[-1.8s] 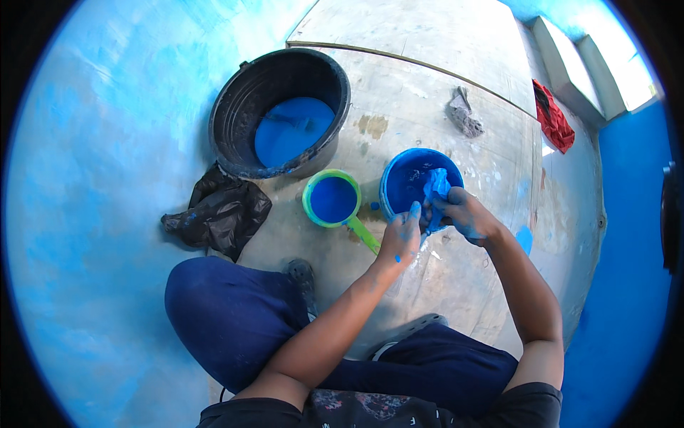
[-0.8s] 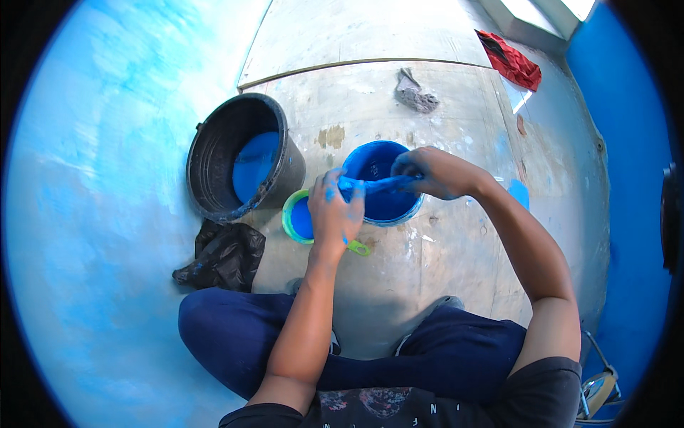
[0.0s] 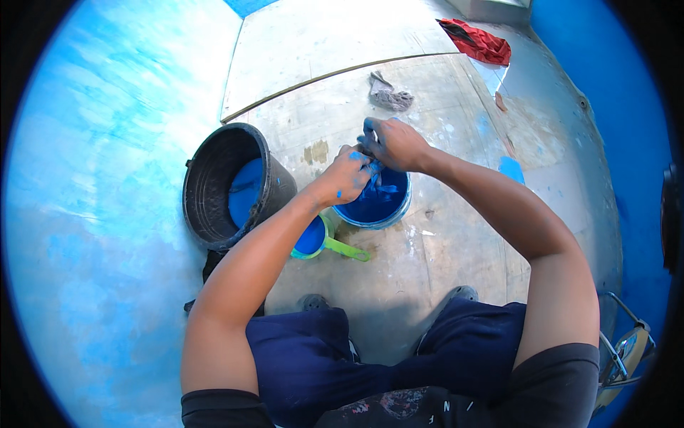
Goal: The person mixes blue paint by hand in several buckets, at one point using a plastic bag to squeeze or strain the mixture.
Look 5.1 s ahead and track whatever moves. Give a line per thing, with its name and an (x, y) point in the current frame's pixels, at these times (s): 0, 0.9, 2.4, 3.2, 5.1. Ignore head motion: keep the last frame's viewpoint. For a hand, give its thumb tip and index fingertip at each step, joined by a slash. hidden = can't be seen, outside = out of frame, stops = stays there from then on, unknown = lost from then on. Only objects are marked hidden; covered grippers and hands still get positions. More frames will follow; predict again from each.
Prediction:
clear plastic bag smeared with blue paint: (373, 166) (379, 162) (384, 161) (372, 161) (350, 150)
left hand: (376, 170)/(376, 167) (354, 184)/(358, 185) (352, 175)/(351, 174) (325, 176)/(337, 167) (373, 148)/(368, 147)
right hand: (367, 138)/(376, 136) (383, 111)/(386, 109) (398, 143)/(394, 140) (399, 144)/(397, 144) (357, 169)/(352, 157)

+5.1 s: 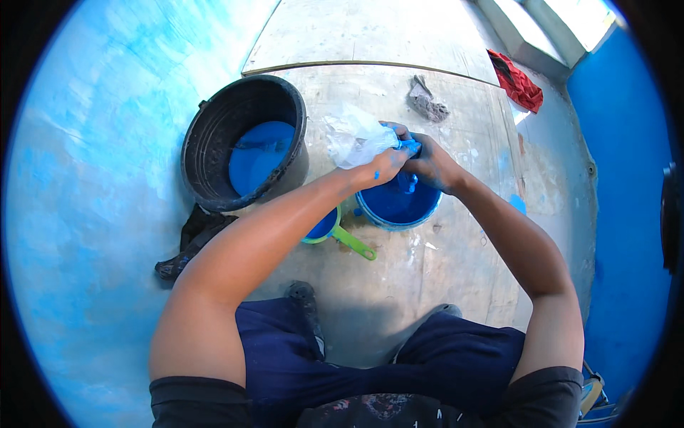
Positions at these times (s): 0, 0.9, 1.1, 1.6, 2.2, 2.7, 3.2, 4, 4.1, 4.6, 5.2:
clear plastic bag smeared with blue paint: (391, 143) (427, 120) (425, 117) (419, 116) (416, 126) (401, 126) (397, 130) (404, 130) stops
left hand: (415, 149)/(407, 146) (417, 167)/(405, 146) (421, 169)/(419, 134) (414, 152)/(420, 149) (415, 156)/(416, 170) (401, 157)/(408, 175) (399, 162)/(400, 177) (405, 156)/(414, 166) (403, 160)/(409, 168) (395, 170)/(405, 174) (410, 158)/(412, 167)
right hand: (399, 165)/(391, 151) (415, 116)/(414, 124) (409, 113)/(398, 129) (402, 113)/(398, 134) (409, 125)/(417, 132) (403, 129)/(405, 130) (400, 133)/(403, 136) (407, 129)/(412, 134) (408, 129)/(412, 134) (405, 129)/(409, 134) (399, 128)/(407, 133)

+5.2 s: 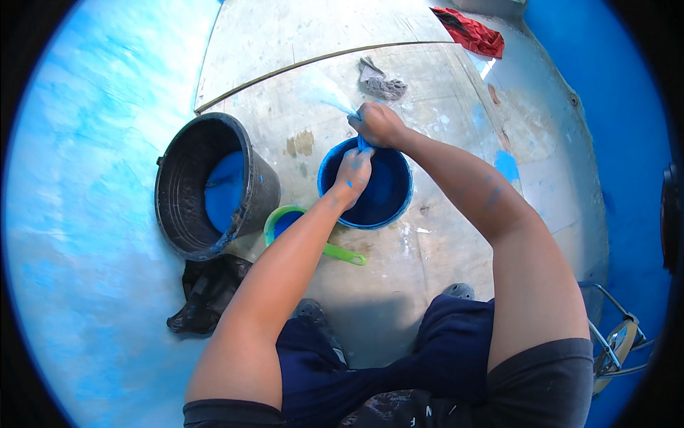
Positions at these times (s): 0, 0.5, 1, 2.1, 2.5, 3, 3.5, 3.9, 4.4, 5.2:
clear plastic bag smeared with blue paint: (358, 122) (359, 121) (357, 122) (371, 124) (371, 122) (369, 122) (368, 121) (361, 113) (385, 155) (393, 135)
left hand: (371, 149)/(378, 157) (373, 152)/(366, 160) (373, 152)/(365, 162) (381, 158)/(383, 177) (379, 152)/(388, 161) (383, 154)/(379, 171) (381, 157)/(376, 168) (386, 158)/(384, 164) (388, 165)/(383, 147) (387, 152)/(389, 167)
right hand: (352, 121)/(364, 123) (350, 122)/(364, 125) (350, 121)/(365, 125) (373, 122)/(382, 125) (371, 120)/(381, 125) (369, 121)/(380, 125) (368, 122)/(379, 127) (368, 118)/(354, 89) (402, 156)/(400, 156) (408, 137)/(406, 136)

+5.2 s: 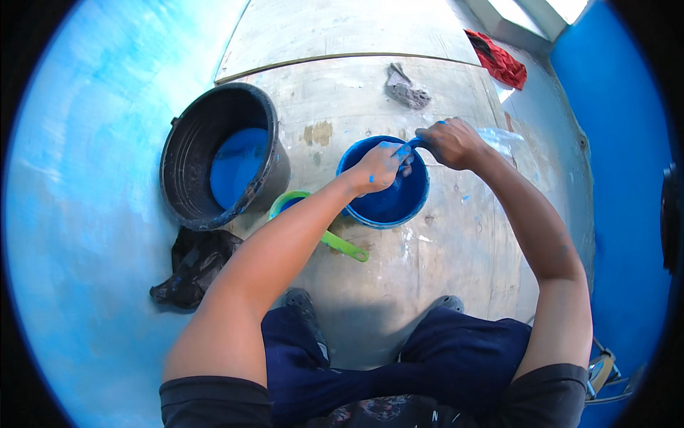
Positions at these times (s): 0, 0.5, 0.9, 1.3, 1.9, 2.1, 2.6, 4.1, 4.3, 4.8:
clear plastic bag smeared with blue paint: (417, 141) (426, 134) (408, 163) (409, 163) (435, 204) (437, 201) (433, 202) (402, 205) (379, 202) (389, 200)
left hand: (409, 156)/(407, 171) (399, 162)/(400, 161) (397, 170)/(403, 161) (395, 168)/(399, 157) (394, 172)/(385, 174) (396, 171)/(389, 175) (386, 181)/(373, 172) (399, 201)/(398, 225) (386, 203)/(384, 218) (384, 207)/(386, 215)
right hand: (430, 146)/(428, 144) (411, 161)/(392, 136) (422, 164)/(418, 161) (413, 161)/(416, 164) (400, 167)/(402, 167) (404, 164)/(407, 167) (417, 181)/(407, 186) (411, 184)/(405, 194) (387, 193)/(379, 203) (382, 183)/(387, 199)

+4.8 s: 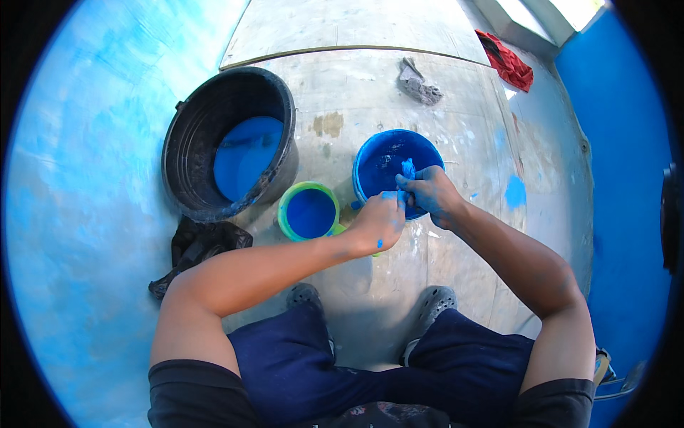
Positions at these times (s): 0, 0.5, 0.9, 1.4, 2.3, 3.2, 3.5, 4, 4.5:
clear plastic bag smeared with blue paint: (404, 195) (410, 194) (415, 193) (421, 195) (407, 192) (394, 216) (386, 212) (348, 90) (338, 164)
left hand: (400, 201)/(401, 210) (409, 221)/(407, 217) (411, 220)/(408, 216) (412, 227)/(416, 219) (398, 231)/(403, 220) (384, 233)/(383, 223) (383, 222)/(375, 214) (358, 92)/(357, 106) (344, 161)/(339, 131)
right hand: (398, 177)/(402, 194) (402, 167)/(400, 175) (401, 163)/(401, 171) (401, 148)/(406, 162) (397, 160)/(398, 168) (390, 164)/(402, 171) (391, 165)/(402, 168) (437, 95)/(419, 130) (375, 199)/(375, 202)

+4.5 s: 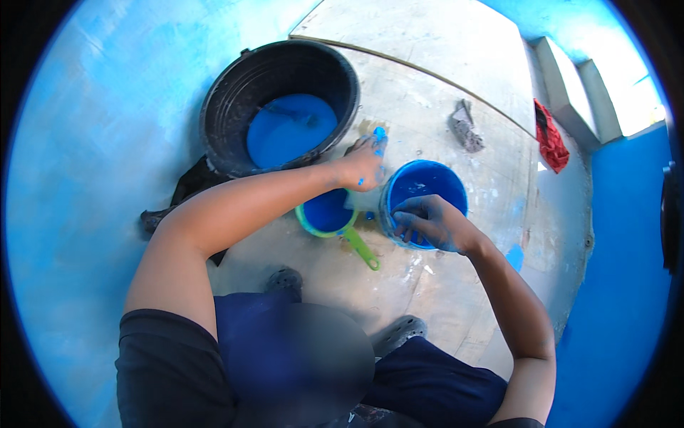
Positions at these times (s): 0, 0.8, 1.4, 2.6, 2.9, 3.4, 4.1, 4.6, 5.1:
clear plastic bag smeared with blue paint: (372, 171) (334, 174) (334, 174) (342, 175) (351, 176) (414, 96) (466, 168) hidden hidden
black plastic bag: (189, 190) (206, 211) (181, 223) (439, 145) (437, 142) (451, 151) (502, 174) (553, 215) (553, 274)
left hand: (377, 170)/(382, 141) (182, 226)/(183, 191) (195, 286)/(218, 265) (354, 154)/(350, 129) (356, 165)/(350, 143) (411, 107)/(438, 91) (472, 158)/(485, 135) (543, 205)/(537, 196) (534, 265)/(539, 253)
right hand: (399, 217)/(395, 220) (270, 245)/(259, 225) (241, 233)/(228, 221) (468, 207)/(461, 184) (479, 168)/(473, 139) (483, 163)/(482, 133) (512, 181)/(513, 160) (558, 214)/(568, 197) (533, 287)/(539, 272)

